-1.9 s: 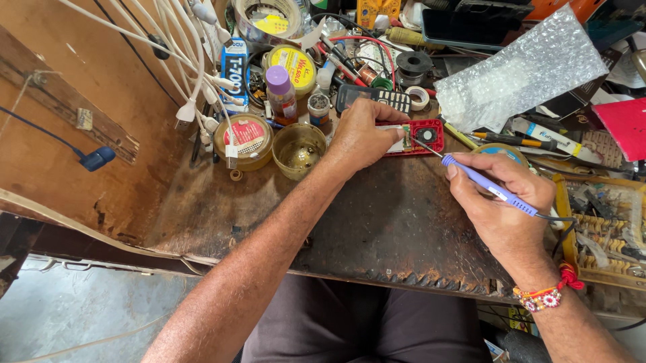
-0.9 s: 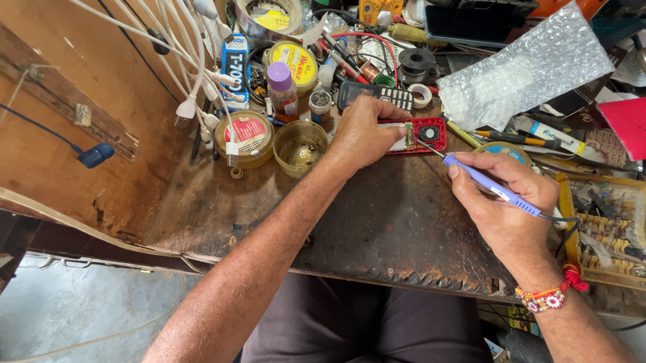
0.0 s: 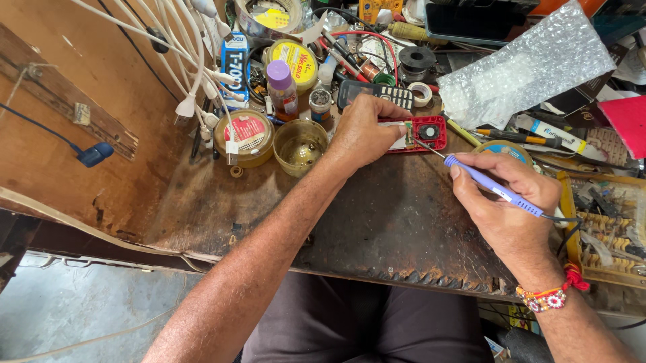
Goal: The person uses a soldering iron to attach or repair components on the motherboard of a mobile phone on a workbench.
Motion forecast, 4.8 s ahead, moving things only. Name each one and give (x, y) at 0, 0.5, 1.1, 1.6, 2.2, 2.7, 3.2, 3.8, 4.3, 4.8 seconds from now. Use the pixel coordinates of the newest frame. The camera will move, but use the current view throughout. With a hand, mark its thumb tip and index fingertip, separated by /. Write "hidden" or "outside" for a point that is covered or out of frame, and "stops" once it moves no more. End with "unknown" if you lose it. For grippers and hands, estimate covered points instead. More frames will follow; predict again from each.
purple soldering iron: (489, 183) (490, 182) (490, 183) (490, 182) (489, 182) (490, 182) (491, 182) (503, 180) (509, 179) (489, 182)
left hand: (405, 130)/(407, 117) (404, 131)/(407, 116) (404, 131)/(406, 117) (405, 131)/(407, 116) (406, 131)/(407, 117) (406, 130)/(407, 117) (405, 131)/(408, 117) (406, 132)/(409, 115) (407, 114)/(402, 110) (404, 119)/(399, 113)
right hand: (457, 169)/(461, 156) (457, 168)/(461, 156) (457, 167)/(461, 157) (458, 167)/(462, 157) (456, 167)/(461, 157) (457, 167)/(461, 156) (458, 166)/(463, 156) (472, 161)/(476, 151) (479, 158)/(487, 151) (457, 168)/(463, 156)

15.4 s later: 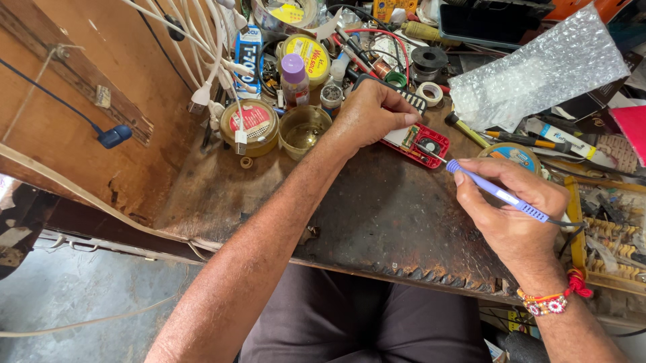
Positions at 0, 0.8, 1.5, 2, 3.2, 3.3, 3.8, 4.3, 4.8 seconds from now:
purple soldering iron: (492, 189) (491, 189) (494, 190) (493, 187) (492, 186) (493, 186) (491, 185) (495, 186) (513, 181)
right hand: (460, 174)/(466, 161) (459, 174)/(465, 161) (462, 174)/(467, 163) (462, 172)/(468, 161) (463, 171)/(466, 159) (462, 172)/(468, 159) (462, 172)/(467, 159) (464, 171)/(471, 161) (485, 164)/(493, 154)

